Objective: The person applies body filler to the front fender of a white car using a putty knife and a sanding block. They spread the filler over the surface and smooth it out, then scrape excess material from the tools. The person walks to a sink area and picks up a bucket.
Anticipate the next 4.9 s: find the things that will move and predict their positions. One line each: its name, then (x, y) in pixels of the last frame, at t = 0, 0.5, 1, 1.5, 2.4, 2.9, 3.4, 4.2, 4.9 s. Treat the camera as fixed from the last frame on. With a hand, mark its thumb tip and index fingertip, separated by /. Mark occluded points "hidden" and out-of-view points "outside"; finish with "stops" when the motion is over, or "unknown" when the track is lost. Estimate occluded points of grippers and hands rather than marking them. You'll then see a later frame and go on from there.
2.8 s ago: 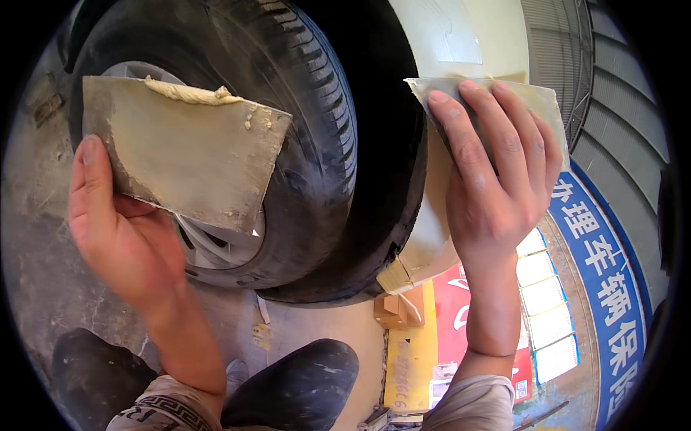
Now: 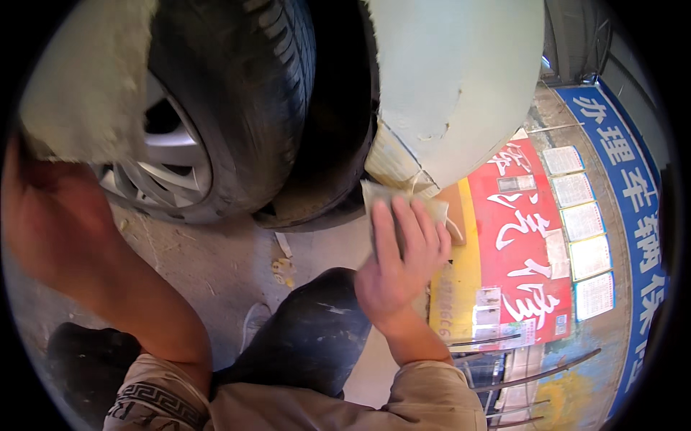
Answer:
wide metal putty scraper: (89, 81) (379, 221) (80, 86) (94, 88) (145, 102) (160, 109) (179, 117) (369, 195) (367, 176)
metal filler spreading blade: (404, 213) (475, 273) hidden hidden (513, 86) (475, 153) (444, 203) (427, 266) (513, 244)
right hand: (402, 233)/(390, 203) (451, 323)/(492, 287) unknown

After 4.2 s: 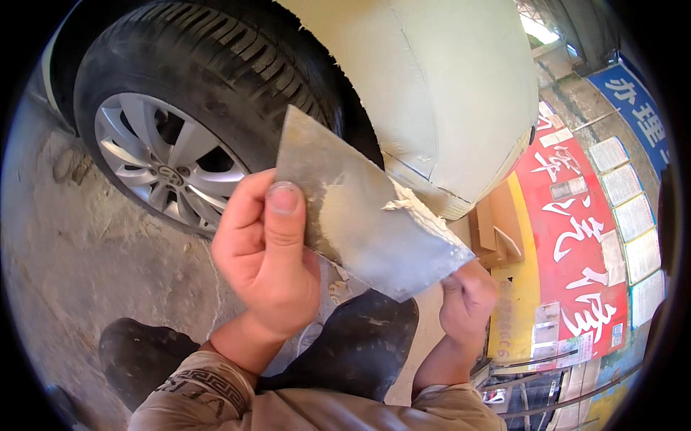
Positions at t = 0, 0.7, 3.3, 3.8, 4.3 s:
wide metal putty scraper: (365, 210) (372, 197) hidden hidden (167, 142)
metal filler spreading blade: (449, 275) (545, 251) (452, 169) (457, 191) (464, 242)
left hand: (280, 197)/(293, 169) (333, 209)/(330, 180) unknown
right hand: (450, 275)/(452, 252) (576, 261)/(577, 240) (435, 178)/(413, 163) (437, 195)/(420, 182) (455, 266)/(440, 238)

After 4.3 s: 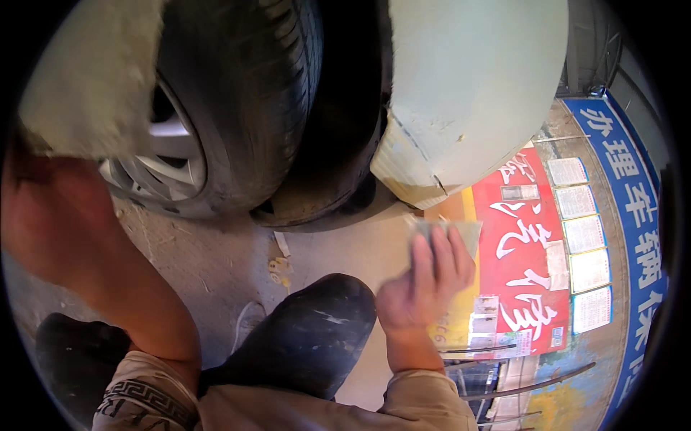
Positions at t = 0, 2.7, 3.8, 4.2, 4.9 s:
wide metal putty scraper: (92, 75) (64, 99) hidden hidden hidden
metal filler spreading blade: (445, 241) (450, 232) (249, 17) (387, 228) (425, 171)
right hand: (429, 265)/(420, 234) (435, 250)/(437, 233) (278, 4)/outside (421, 267)/(427, 251) (449, 216)/(454, 192)

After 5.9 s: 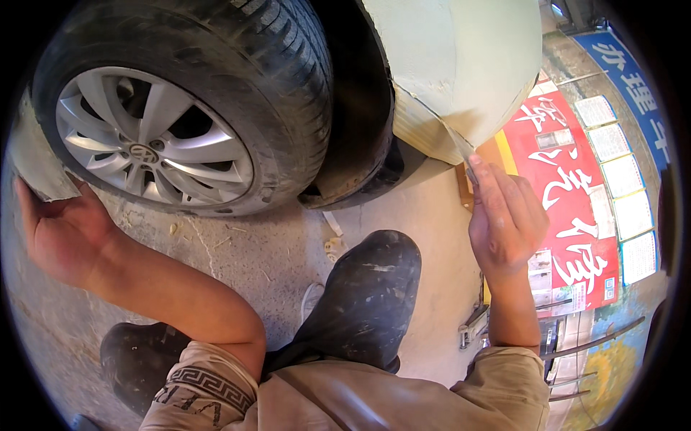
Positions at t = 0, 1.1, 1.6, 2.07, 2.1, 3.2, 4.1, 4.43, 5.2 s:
wide metal putty scraper: (35, 153) (33, 214) hidden hidden hidden hidden hidden hidden hidden
metal filler spreading blade: (464, 153) (454, 230) (496, 240) hidden hidden hidden hidden hidden hidden
left hand: (19, 187)/(25, 158) (32, 206)/(30, 176) unknown
right hand: (486, 179)/(485, 160) (461, 239)/(467, 234) (500, 235)/(502, 216) unknown

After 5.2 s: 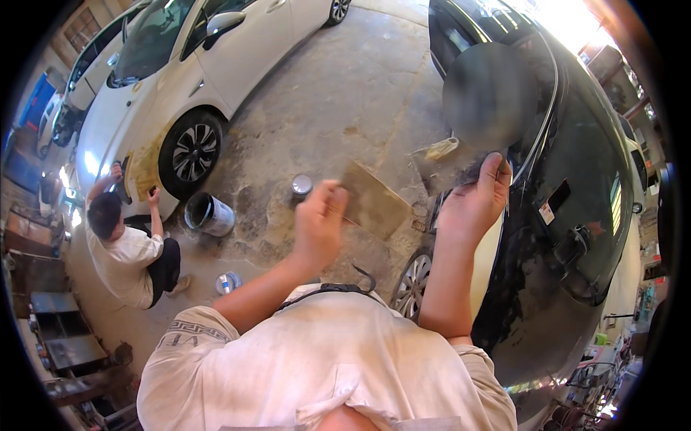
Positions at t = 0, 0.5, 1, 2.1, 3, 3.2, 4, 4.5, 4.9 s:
wide metal putty scraper: (375, 201) (375, 196) (359, 195) (347, 174) (342, 189) (325, 182) (294, 199) (337, 199) (330, 217)
metal filler spreading blade: (453, 167) (438, 175) (393, 195) (396, 205) (382, 179) (371, 226) (394, 250) (390, 217) (389, 220)
left hand: (346, 194)/(349, 189) (341, 175)/(349, 166) (333, 178)/(342, 166) (324, 180)/(327, 163) (309, 171)/(319, 164) (285, 170)/(293, 164) (275, 196)/(278, 196) (317, 207)/(322, 188) (306, 239)/(332, 218)
right hand: (497, 159)/(494, 153) (457, 205)/(450, 175) (396, 218)/(393, 191) (412, 191)/(409, 195) (383, 190)/(386, 167) (370, 224)/(365, 211) (407, 238)/(403, 241) (393, 201)/(394, 194) (390, 205)/(391, 200)

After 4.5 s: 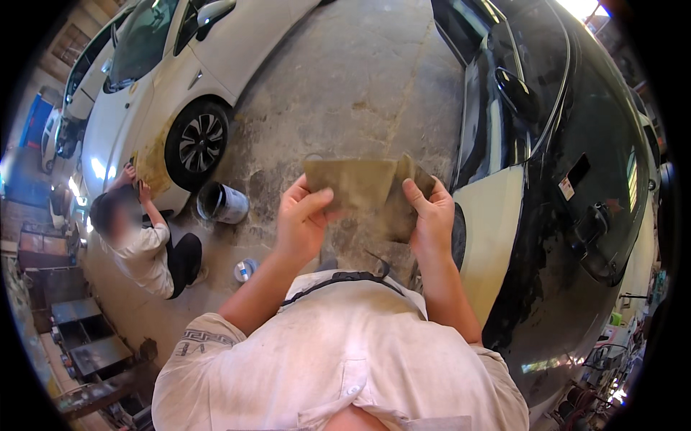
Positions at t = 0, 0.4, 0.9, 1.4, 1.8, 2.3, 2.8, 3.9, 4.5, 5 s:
wide metal putty scraper: (348, 183) (342, 201) (351, 202) (353, 206) (357, 199) (381, 186) (363, 191) (365, 190) (364, 219) (346, 219)
metal filler spreading blade: (406, 199) (405, 202) (414, 198) (404, 203) (397, 206) (369, 224) (433, 190) (417, 201) (411, 194) (365, 203)
left hand: (326, 194)/(331, 173) (318, 227)/(344, 202) (337, 233)/(340, 231) (341, 237)/(350, 229) (354, 223)/(370, 203) (359, 193)/(379, 194) (353, 214)/(367, 201) (351, 198)/(376, 190) (371, 250)/(386, 188) (378, 233)/(387, 220)
right hand: (408, 181)/(409, 173) (405, 186)/(406, 180) (422, 180)/(425, 177) (406, 190)/(410, 188) (396, 191)/(401, 192) (370, 209)/(377, 206) (438, 170)/(436, 165) (414, 180)/(416, 174) (411, 173)/(417, 169) (359, 206)/(367, 201)

